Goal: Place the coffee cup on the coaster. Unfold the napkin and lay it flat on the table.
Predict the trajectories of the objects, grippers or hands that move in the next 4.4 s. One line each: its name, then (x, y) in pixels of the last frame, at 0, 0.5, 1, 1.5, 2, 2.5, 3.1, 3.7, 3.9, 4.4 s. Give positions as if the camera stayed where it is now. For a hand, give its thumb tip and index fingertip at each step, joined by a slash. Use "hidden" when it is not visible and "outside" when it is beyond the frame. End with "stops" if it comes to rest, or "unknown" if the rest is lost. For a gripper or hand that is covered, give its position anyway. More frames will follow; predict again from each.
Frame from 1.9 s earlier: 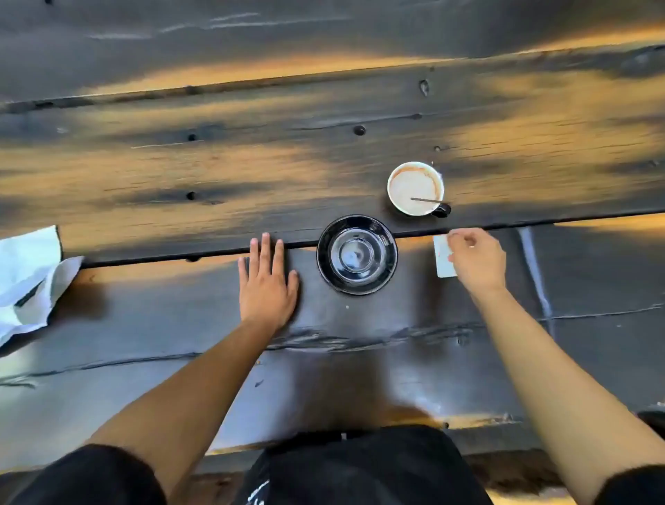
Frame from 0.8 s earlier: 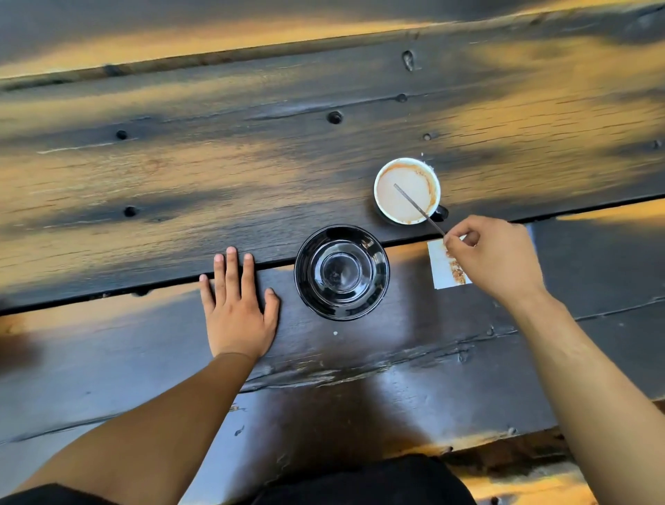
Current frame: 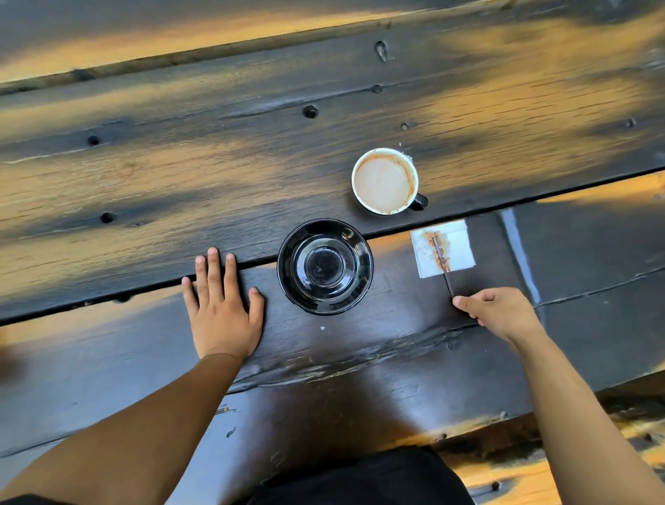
black coffee cup with white interior: (386, 182) (385, 183) (383, 185) (354, 230) (327, 260) (329, 263) stops
left hand: (248, 289)/(222, 257) (248, 289)/(223, 256) (249, 289)/(222, 257) (249, 289)/(222, 256) (250, 289)/(222, 257) (249, 289)/(223, 256) (250, 290)/(223, 257) (253, 287)/(223, 255) (253, 311)/(228, 278) (239, 485)/(229, 438)
right hand: (456, 301)/(473, 319) (427, 196)/(413, 202) (416, 202)/(421, 221) (393, 239)/(400, 262) (364, 262)/(374, 286) (368, 264)/(371, 284) (365, 252)/(367, 265) (389, 298)/(387, 273) (382, 333)/(384, 299) (379, 442)/(383, 396)

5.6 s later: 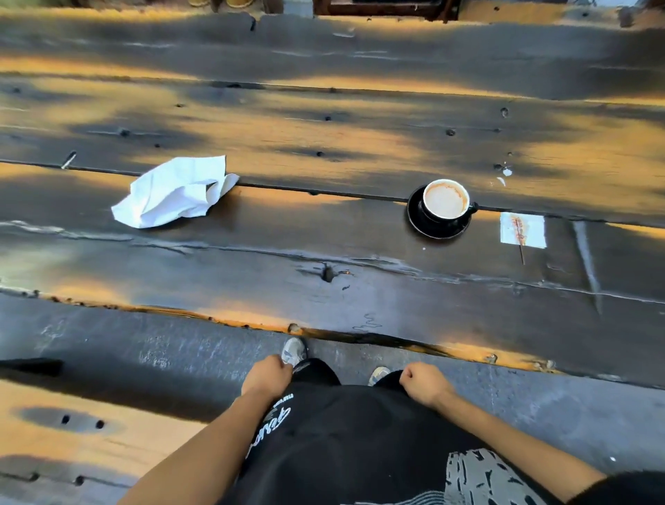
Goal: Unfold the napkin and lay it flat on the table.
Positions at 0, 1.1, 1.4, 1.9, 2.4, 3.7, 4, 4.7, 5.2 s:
white cloth napkin: (175, 193) (175, 193) (183, 205) (196, 227) (209, 228) (262, 211) (262, 165) (268, 132) (277, 217)
left hand: (280, 363)/(277, 373) (177, 248)/(175, 254) (183, 181)/(201, 174) (206, 174)/(224, 174) (182, 168)/(180, 172) (144, 165)/(133, 178) (123, 68)/(128, 82) (142, 138)/(149, 136) (164, 243)/(170, 239)
right hand: (408, 375)/(408, 385) (263, 265)/(260, 276) (243, 205)/(242, 203) (235, 183)/(229, 181) (264, 193)/(264, 200) (323, 173)/(316, 181) (322, 75)/(318, 81) (320, 133)/(317, 134) (321, 258)/(317, 250)

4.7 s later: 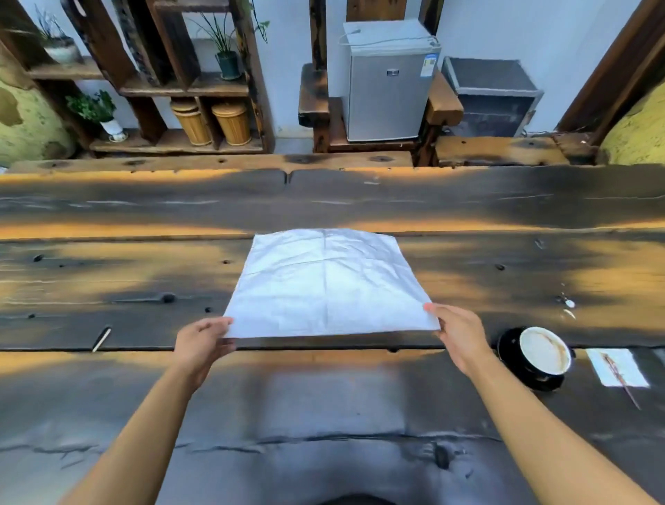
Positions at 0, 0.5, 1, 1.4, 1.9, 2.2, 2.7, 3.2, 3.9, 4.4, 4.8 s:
white cloth napkin: (327, 283) (331, 358) (331, 358) (331, 360) (331, 357) (331, 356) (332, 357) (333, 361) stops
left hand: (226, 329)/(232, 325) (234, 443)/(238, 433) (255, 371)/(254, 361) (271, 320)/(264, 305) (271, 321)/(264, 302) (272, 321)/(264, 302) (271, 321)/(265, 302) (271, 320)/(265, 302) (254, 339)/(256, 321) (266, 373)/(253, 347) (268, 373)/(254, 345)
right hand: (426, 309)/(422, 310) (432, 439)/(422, 426) (358, 362)/(358, 355) (275, 320)/(278, 306) (353, 317)/(356, 298) (354, 307)/(361, 291) (325, 321)/(326, 302) (372, 316)/(377, 296) (275, 353)/(276, 332) (308, 373)/(311, 348) (362, 361)/(374, 340)

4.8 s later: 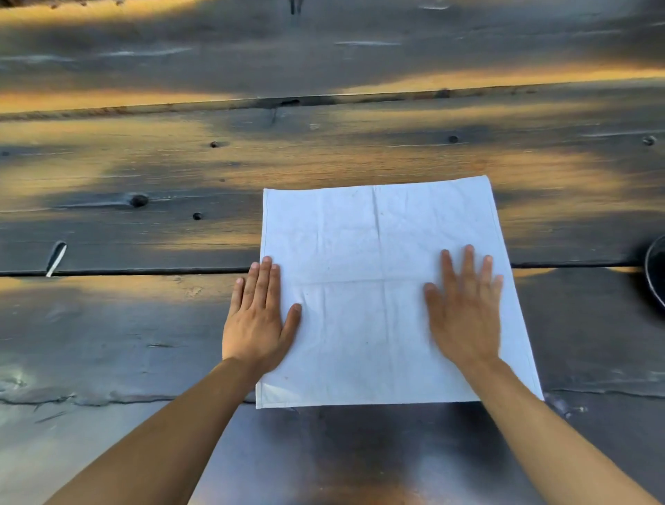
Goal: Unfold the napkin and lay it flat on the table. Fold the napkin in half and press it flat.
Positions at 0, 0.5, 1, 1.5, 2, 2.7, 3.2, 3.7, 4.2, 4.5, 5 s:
white cloth napkin: (387, 288) (387, 286) (386, 289) (387, 292) (387, 291) (387, 296) (388, 297) (391, 286) (392, 252) (386, 243) (383, 243)
left hand: (293, 302)/(270, 265) (294, 303)/(271, 266) (287, 308)/(265, 270) (309, 368)/(293, 321) (269, 415)/(266, 397) (267, 399)/(257, 402) (263, 410)/(259, 407) (247, 336)/(252, 337) (258, 225)/(258, 237) (260, 201)/(258, 211) (262, 201)/(259, 210)
right hand: (432, 286)/(448, 256) (365, 317)/(369, 281) (439, 312)/(453, 278) (451, 363)/(457, 323) (538, 417)/(529, 391) (543, 402)/(533, 395) (552, 386)/(545, 377) (564, 331)/(556, 339) (538, 214)/(529, 227) (510, 182)/(504, 196) (489, 180)/(494, 198)

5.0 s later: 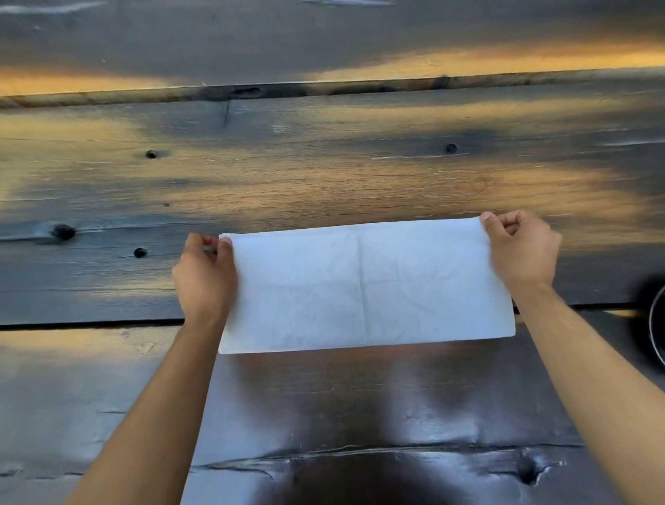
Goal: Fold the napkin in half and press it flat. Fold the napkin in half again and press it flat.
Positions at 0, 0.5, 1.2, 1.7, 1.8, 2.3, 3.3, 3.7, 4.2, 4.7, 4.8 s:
white cloth napkin: (363, 285) (363, 286) (365, 286) (364, 287) (365, 286) (364, 287) (359, 299) (336, 345) (282, 377) (275, 402) (274, 386)
left hand: (217, 236)/(215, 245) (244, 293)/(228, 269) (262, 317)/(236, 279) (262, 317)/(237, 280) (262, 317)/(238, 280) (263, 318)/(237, 280) (427, 390)/(430, 353) (405, 460)/(414, 446) (265, 493)/(269, 502) (195, 415)/(209, 439) (194, 375)/(207, 396)
right hand: (489, 209)/(492, 227) (382, 267)/(385, 249) (434, 313)/(461, 275) (291, 314)/(303, 270) (271, 317)/(276, 276) (444, 314)/(454, 273) (497, 360)/(495, 356) (420, 468)/(424, 448) (401, 436)/(409, 441) (339, 379)/(348, 396) (337, 346)/(339, 364)

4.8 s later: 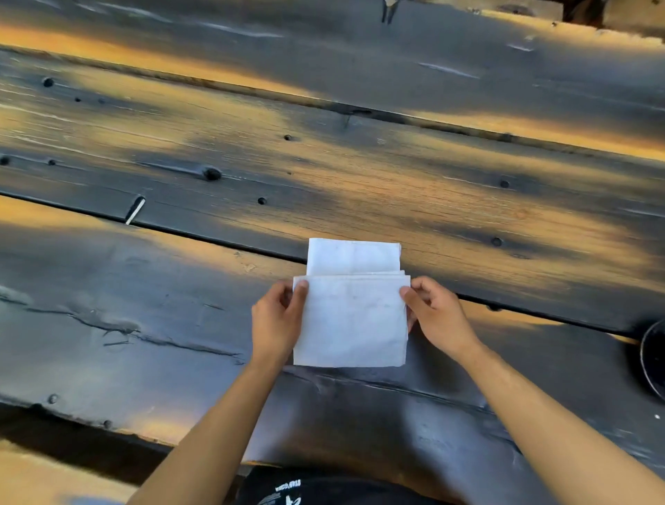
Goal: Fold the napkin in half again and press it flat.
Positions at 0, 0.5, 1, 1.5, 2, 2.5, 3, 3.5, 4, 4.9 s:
white cloth napkin: (351, 305) (351, 293) (353, 292) (349, 288) (352, 291) stops
left hand: (300, 281)/(300, 302) (313, 241)/(310, 254) (318, 235)/(306, 256) (310, 262)/(309, 244) (326, 279)/(317, 246) (324, 281)/(316, 245) (327, 279)/(317, 246) (316, 311)/(310, 280) (322, 317)/(308, 283) (324, 319)/(309, 282)
right hand: (403, 288)/(402, 301) (401, 255)/(398, 267) (406, 252)/(404, 264) (358, 270)/(362, 251) (367, 285)/(380, 254) (322, 274)/(335, 245) (372, 285)/(392, 255) (325, 303)/(333, 271) (361, 326)/(378, 289) (374, 324)/(393, 290)

